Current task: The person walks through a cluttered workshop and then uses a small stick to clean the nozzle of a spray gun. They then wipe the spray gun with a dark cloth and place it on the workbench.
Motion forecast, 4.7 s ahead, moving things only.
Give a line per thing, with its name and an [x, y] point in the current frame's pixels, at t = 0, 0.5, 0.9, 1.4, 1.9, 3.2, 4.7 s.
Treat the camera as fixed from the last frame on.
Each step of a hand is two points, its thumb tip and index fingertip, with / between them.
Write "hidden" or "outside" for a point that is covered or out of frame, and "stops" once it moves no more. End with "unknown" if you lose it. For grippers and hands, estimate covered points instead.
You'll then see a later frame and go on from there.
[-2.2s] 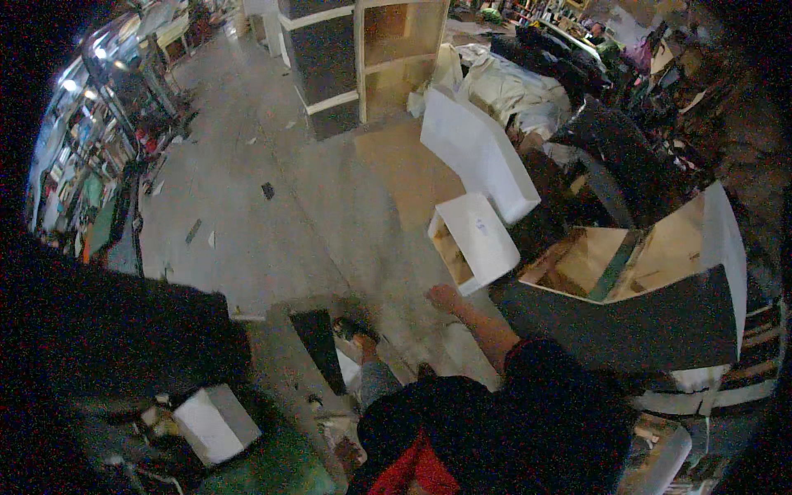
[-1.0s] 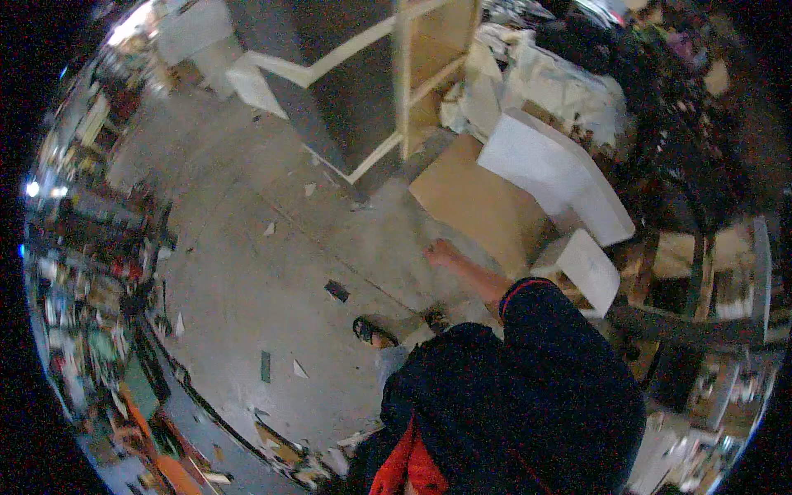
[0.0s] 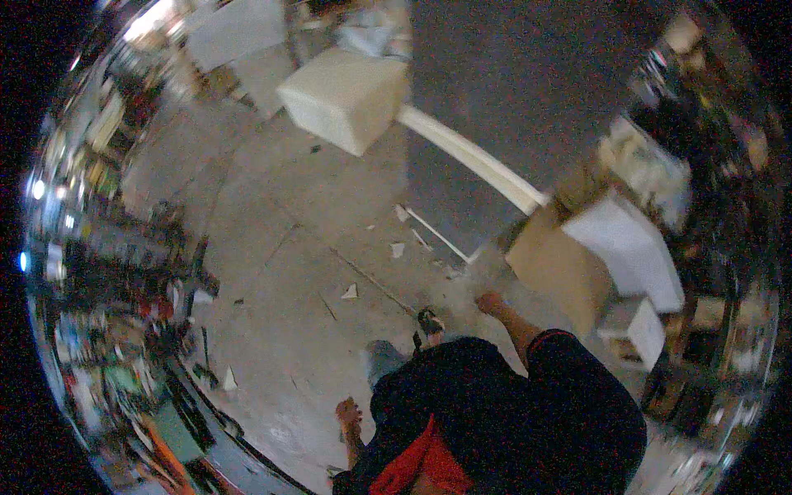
left hand: [349, 398]/[352, 401] [299, 371]/[301, 376] [214, 324]/[219, 329] [232, 287]/[239, 294] [192, 248]/[195, 252] [157, 168]/[157, 174] [121, 153]/[123, 156]
right hand: [473, 304]/[480, 308] [374, 240]/[382, 238] [340, 228]/[350, 228] [240, 147]/[246, 148] [222, 146]/[227, 144] [215, 108]/[219, 112] [152, 107]/[156, 104]

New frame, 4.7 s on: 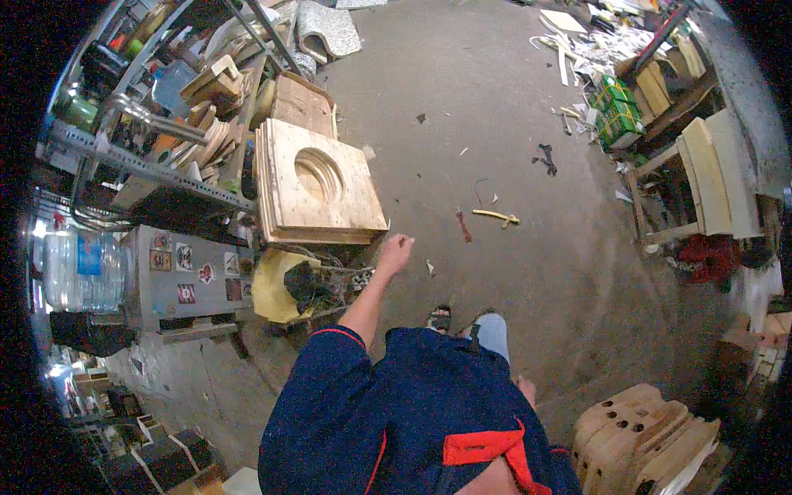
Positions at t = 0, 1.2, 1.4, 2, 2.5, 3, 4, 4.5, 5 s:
left hand: [412, 243]/[405, 245] [466, 215]/[454, 222] [504, 152]/[495, 159] [537, 115]/[530, 120] [565, 139]/[560, 145] [585, 118]/[579, 124] [527, 70]/[524, 76] [535, 89]/[534, 93] [554, 45]/[550, 48]
right hand: [518, 374]/[514, 385] [602, 252]/[599, 261] [583, 298]/[580, 307] [633, 207]/[629, 214] [656, 198]/[655, 205] [647, 184]/[646, 193] [641, 129]/[642, 137] [641, 131]/[643, 138] [624, 101]/[629, 110]

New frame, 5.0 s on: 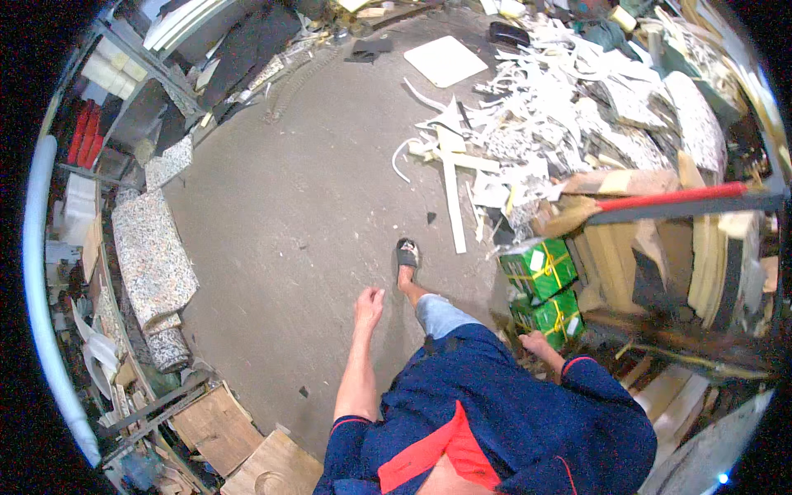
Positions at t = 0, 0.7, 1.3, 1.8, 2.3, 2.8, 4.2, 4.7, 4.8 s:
left hand: [377, 294]/[372, 296] [302, 210]/[299, 218] [375, 82]/[370, 90] [358, 89]/[356, 96] [363, 155]/[361, 163] [398, 49]/[394, 56] [360, 107]/[354, 118] [341, 46]/[339, 53] [337, 48]/[335, 55]
right hand: [519, 334]/[528, 339] [474, 189]/[479, 203] [498, 194]/[496, 205] [565, 160]/[563, 171] [515, 133]/[516, 143] [532, 154]/[526, 165] [532, 154]/[531, 164] [489, 84]/[493, 95] [490, 62]/[493, 71]

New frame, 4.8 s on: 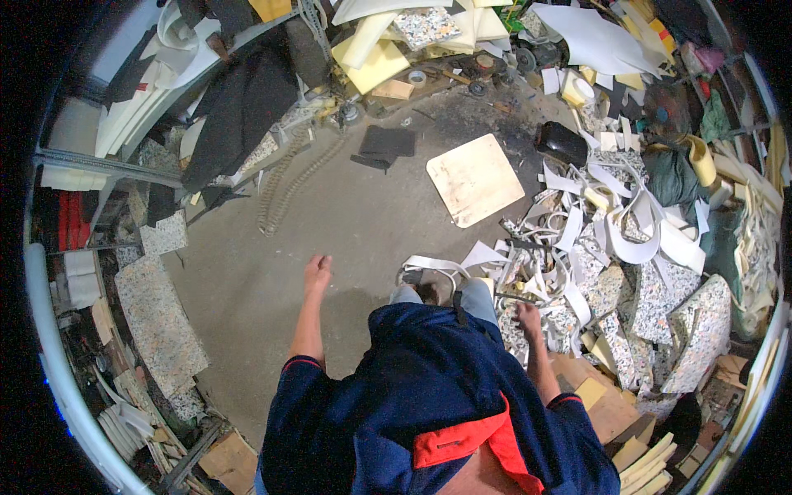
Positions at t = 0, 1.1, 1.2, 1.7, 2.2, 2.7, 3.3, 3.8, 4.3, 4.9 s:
left hand: [328, 260]/[327, 263] [314, 238]/[315, 243] [288, 234]/[291, 240] [307, 184]/[306, 194] [407, 159]/[400, 162] [469, 124]/[460, 133] [487, 124]/[476, 138] [496, 109]/[484, 121] [510, 103]/[501, 114] [531, 118]/[526, 130]
right hand: [517, 303]/[516, 309] [495, 198]/[495, 206] [472, 204]/[476, 210] [425, 181]/[439, 181] [503, 170]/[506, 170] [536, 164]/[536, 168] [565, 176]/[571, 185] [565, 162]/[564, 163] [574, 117]/[573, 119] [594, 111]/[595, 114]

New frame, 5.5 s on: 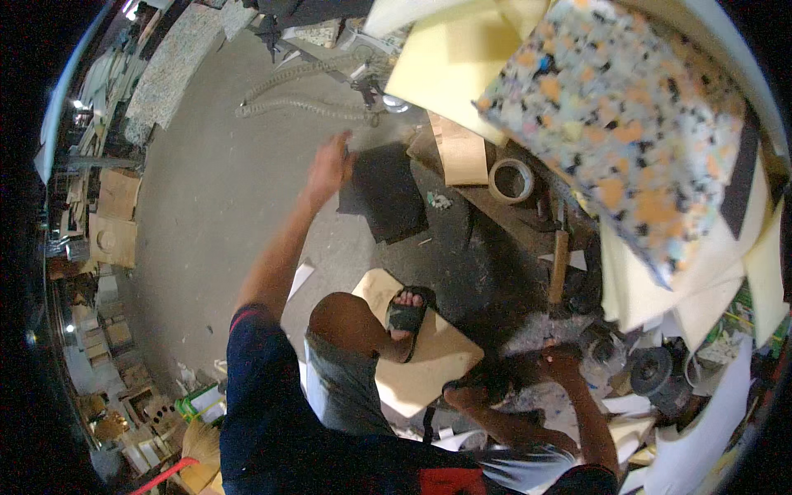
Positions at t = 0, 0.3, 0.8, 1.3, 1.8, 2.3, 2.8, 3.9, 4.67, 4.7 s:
metal spray gun: [384, 97] [384, 97] [367, 128] [456, 290] [515, 312] [509, 305] [510, 306] [505, 299] [484, 264] [484, 264]
long thin knife with wooden handle: [551, 327] [551, 327] [551, 327] [551, 327] [547, 326] [533, 358] stops
clear plastic cup: hidden hidden [610, 352] [610, 352] [610, 352] [610, 352] [617, 364] [584, 385] stops
left hand: [351, 156]/[345, 134] [366, 82]/[369, 61] [336, 131]/[338, 123] [423, 269]/[430, 262] [496, 299]/[503, 294] [493, 298]/[501, 289] [494, 297]/[502, 289] [492, 293]/[495, 283] [472, 250]/[472, 240] [472, 248]/[471, 238]
right hand: [539, 366]/[543, 358] [560, 364]/[568, 356] [572, 378]/[578, 371] [559, 377]/[566, 377] [539, 361]/[551, 355] [587, 370]/[611, 376] [613, 366]/[635, 370] [595, 376]/[600, 377] [597, 379]/[600, 375] [591, 377]/[596, 371]

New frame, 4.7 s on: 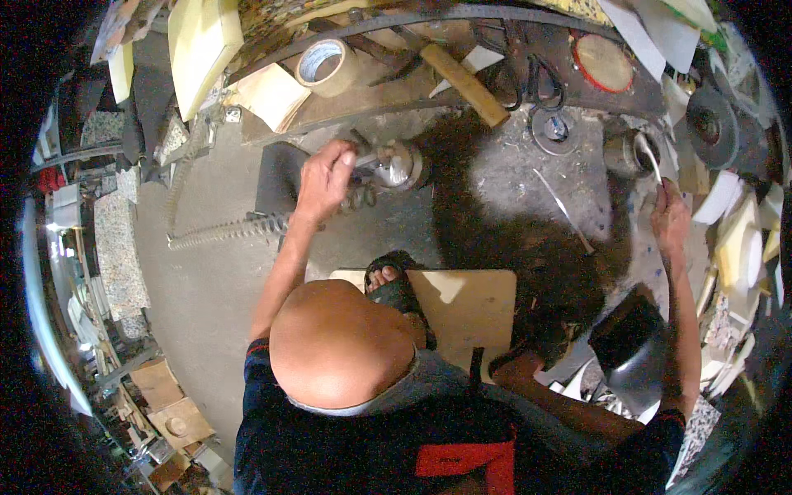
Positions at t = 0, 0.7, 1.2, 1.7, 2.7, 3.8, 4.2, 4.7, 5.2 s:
metal spray gun: [387, 163] [395, 154] [396, 153] stops
small white stick brush: [651, 158] [389, 156] [393, 155] [387, 173] [392, 169] [390, 157] [395, 167] [397, 181] [398, 168]
left hand: [355, 158]/[351, 152] [344, 142]/[348, 147] stops
right hand: [658, 196]/[658, 185] [395, 176]/[385, 172] [401, 183]/[393, 178] [392, 187]/[389, 186] [393, 180]/[381, 186] [396, 177]/[386, 179] [396, 191]/[388, 195] stops

